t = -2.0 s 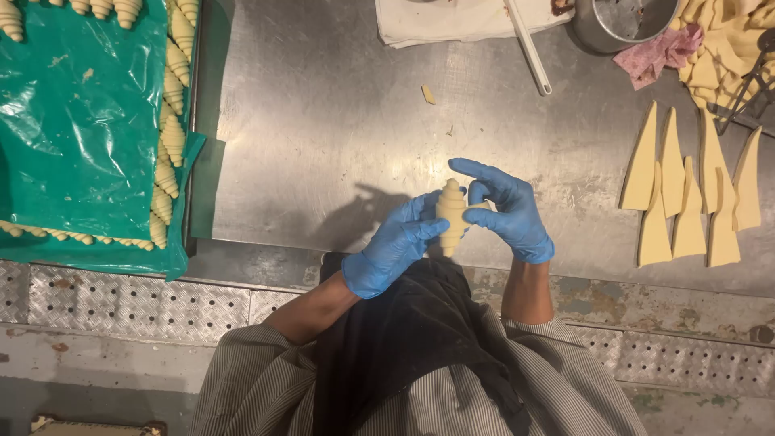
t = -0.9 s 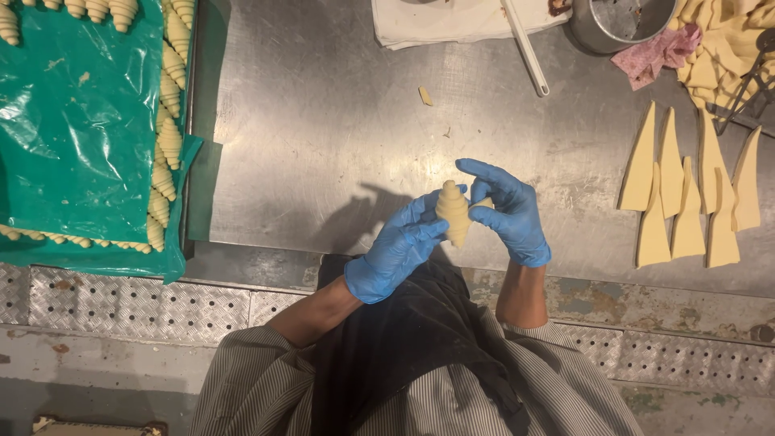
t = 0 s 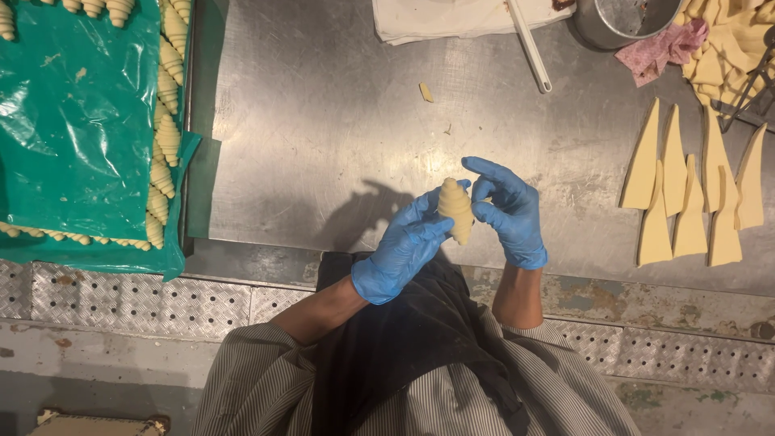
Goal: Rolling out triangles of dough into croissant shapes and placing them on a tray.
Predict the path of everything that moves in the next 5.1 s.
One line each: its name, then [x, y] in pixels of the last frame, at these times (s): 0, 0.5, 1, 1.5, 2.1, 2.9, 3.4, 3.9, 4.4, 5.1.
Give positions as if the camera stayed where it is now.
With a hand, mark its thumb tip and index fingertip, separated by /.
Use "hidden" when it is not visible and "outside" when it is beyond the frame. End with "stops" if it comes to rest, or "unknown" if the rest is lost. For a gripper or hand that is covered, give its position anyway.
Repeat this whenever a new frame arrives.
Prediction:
rolled dough croissant: [455, 210] [448, 204] [447, 205] [358, 180] outside outside outside outside hidden hidden
croissant dough triangle: [655, 225] [655, 225] [655, 225] [655, 225] [655, 225] [655, 225] [655, 225] [655, 225] [655, 225] [643, 246]
left hand: [446, 222]/[455, 189] [442, 215]/[446, 182] [441, 217]/[445, 179] [350, 186]/[355, 168] outside outside outside outside [99, 65]/[87, 66] [459, 222]/[466, 206]
right hand: [468, 205]/[472, 160] [477, 205]/[485, 160] [461, 197]/[467, 158] [368, 170]/[373, 125] [380, 118]/[387, 99] [379, 109]/[385, 96] [371, 108]/[380, 98] [388, 115]/[395, 102] [524, 221]/[537, 215] [646, 269]/[636, 277]

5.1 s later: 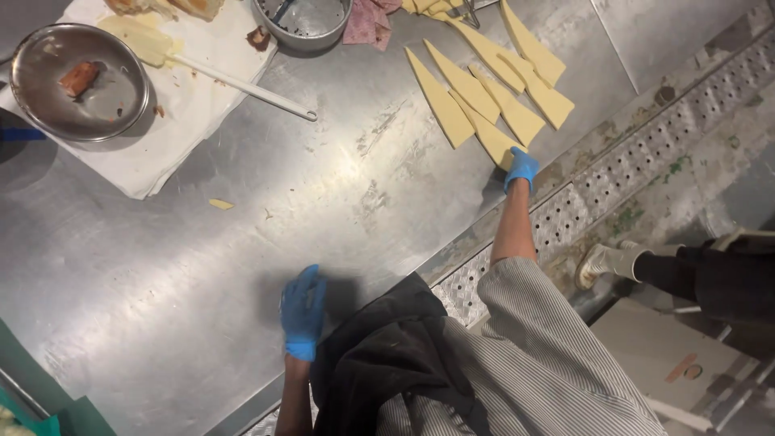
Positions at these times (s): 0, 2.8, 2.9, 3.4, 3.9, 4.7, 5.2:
croissant dough triangle: [490, 136] [166, 347] [185, 340] [194, 306] [191, 302] [155, 284] [166, 291]
left hand: [320, 284]/[312, 268] [158, 374]/[162, 344] [162, 374]/[164, 345] [249, 335]/[250, 321] [274, 312]/[221, 307] [262, 310]/[214, 303] [255, 323]/[198, 323]
right hand: [513, 144]/[515, 154] [238, 284]/[238, 314] [193, 292]/[187, 327] [157, 287]/[159, 298] [147, 285]/[153, 294] [20, 228]/[32, 240] [63, 235]/[51, 219]

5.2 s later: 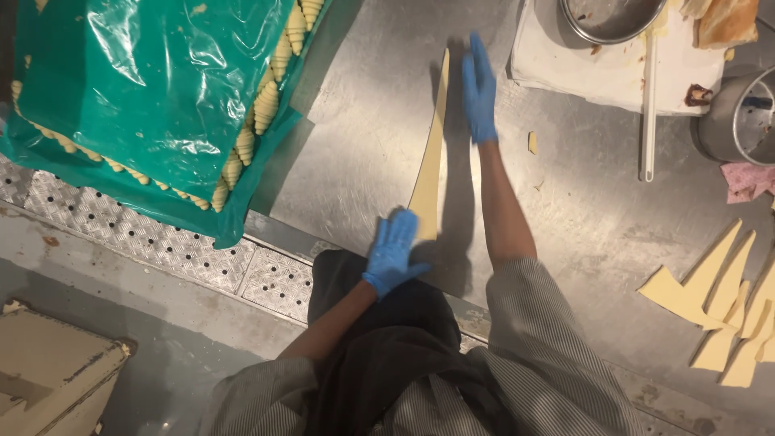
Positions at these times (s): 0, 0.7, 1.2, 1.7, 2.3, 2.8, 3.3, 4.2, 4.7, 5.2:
croissant dough triangle: [430, 170] [428, 192] [425, 194] [426, 190] [427, 181] [426, 185] [428, 182] [422, 195] [423, 197] [437, 216]
left hand: [429, 263]/[414, 215] [409, 316]/[406, 256] [414, 314]/[409, 251] [416, 307]/[413, 247] [420, 290]/[417, 232] [424, 293]/[417, 231] [416, 242]/[420, 216] [412, 226]/[418, 211] [412, 223]/[419, 207] [430, 213]/[436, 198]
right hand: [463, 62]/[471, 39] [404, 292]/[419, 260] [402, 281]/[416, 253] [407, 275]/[421, 247] [409, 261]/[424, 233] [411, 262]/[424, 232] [421, 240]/[425, 227] [420, 232]/[424, 217] [419, 230]/[425, 211] [432, 238]/[472, 178]

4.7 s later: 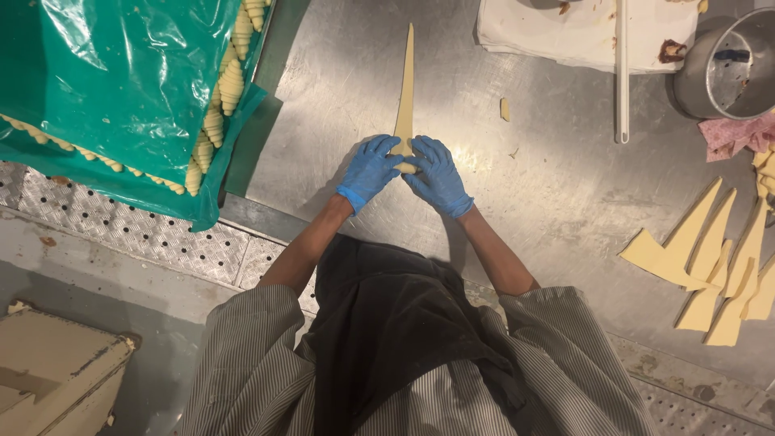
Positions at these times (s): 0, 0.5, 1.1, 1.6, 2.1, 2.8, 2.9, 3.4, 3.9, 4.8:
croissant dough triangle: [404, 145] [417, 156] [456, 227] [480, 257] [490, 267] [496, 265] stops
left hand: [397, 174]/[402, 157] [411, 155]/[416, 142] [451, 231]/[462, 201] [472, 265]/[489, 228] [477, 274]/[496, 240] [478, 264]/[493, 237] [480, 270]/[498, 243] [487, 276]/[505, 246] [486, 272]/[505, 245] [484, 270]/[501, 245]
right hand: [402, 177]/[406, 157] [412, 171]/[446, 106] [459, 241]/[472, 164] [485, 275]/[501, 200] [498, 288]/[517, 214] [504, 291]/[525, 218] [503, 291]/[525, 219] [504, 290]/[525, 219] stops

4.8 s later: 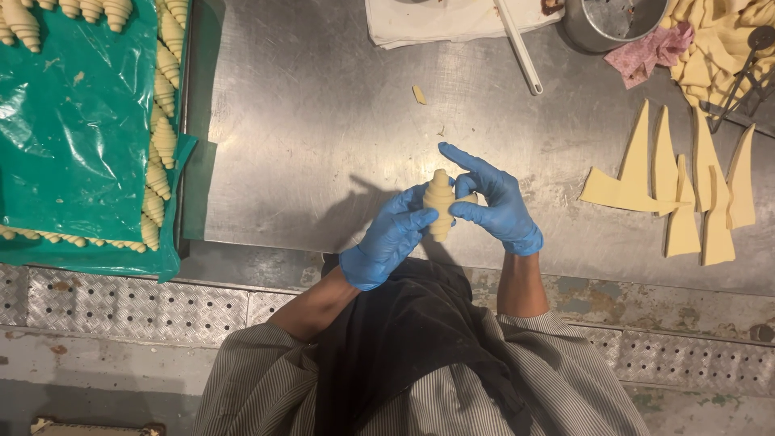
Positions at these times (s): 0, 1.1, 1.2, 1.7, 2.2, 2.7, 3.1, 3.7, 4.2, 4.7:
croissant dough triangle: [440, 203] [443, 201] [444, 200] [445, 199] [441, 197] [439, 193] [372, 174] [35, 11] [38, 13] hidden
left hand: [428, 211]/[441, 187] [432, 208]/[444, 185] [431, 208]/[443, 184] [434, 206]/[444, 181] [438, 209]/[446, 179] [428, 203]/[436, 179] [365, 183]/[366, 162] [56, 14]/[19, 9] [66, 21]/[18, 14] [105, 82]/[95, 65]
right hand: [448, 214]/[447, 149] [452, 208]/[458, 147] [455, 206]/[462, 146] [456, 204]/[464, 145] [455, 197]/[463, 144] [452, 179]/[462, 136] [380, 153]/[393, 109] [389, 115]/[389, 100] [396, 122]/[398, 109] [497, 198]/[496, 196]

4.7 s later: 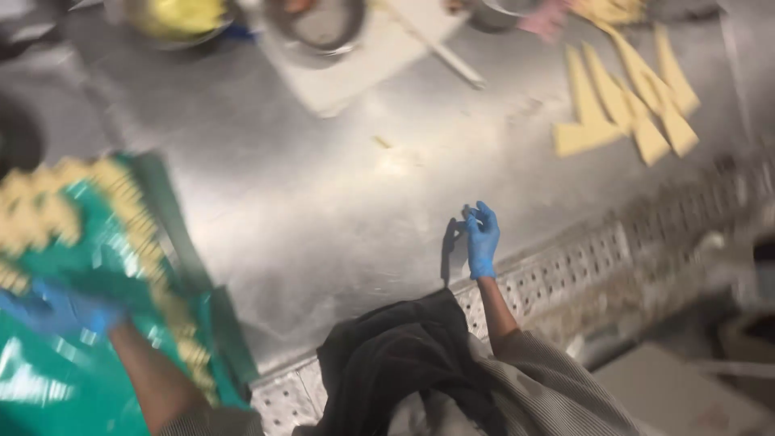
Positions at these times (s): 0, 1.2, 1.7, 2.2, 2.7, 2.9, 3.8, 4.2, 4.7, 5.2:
croissant dough triangle: [584, 137] [591, 155] [391, 251] [377, 265] [351, 259] [350, 255] [336, 214] [336, 210] [353, 229] [353, 229]
left hand: [81, 262]/[66, 250] [401, 260]/[399, 251] [376, 267]/[402, 267] [383, 281]/[385, 268] [383, 308]/[386, 300] [397, 304]/[378, 277] [399, 286]/[372, 257] [399, 285]/[373, 255] [390, 294]/[349, 266] [397, 315]/[356, 278]
right hand: [473, 213]/[472, 210] [572, 146]/[572, 147] [415, 261]/[426, 238] [365, 232]/[353, 243] [331, 231]/[326, 234] [329, 231]/[325, 234] [287, 126]/[284, 138] [276, 107]/[275, 120] [362, 195]/[356, 186] [394, 298]/[396, 264]

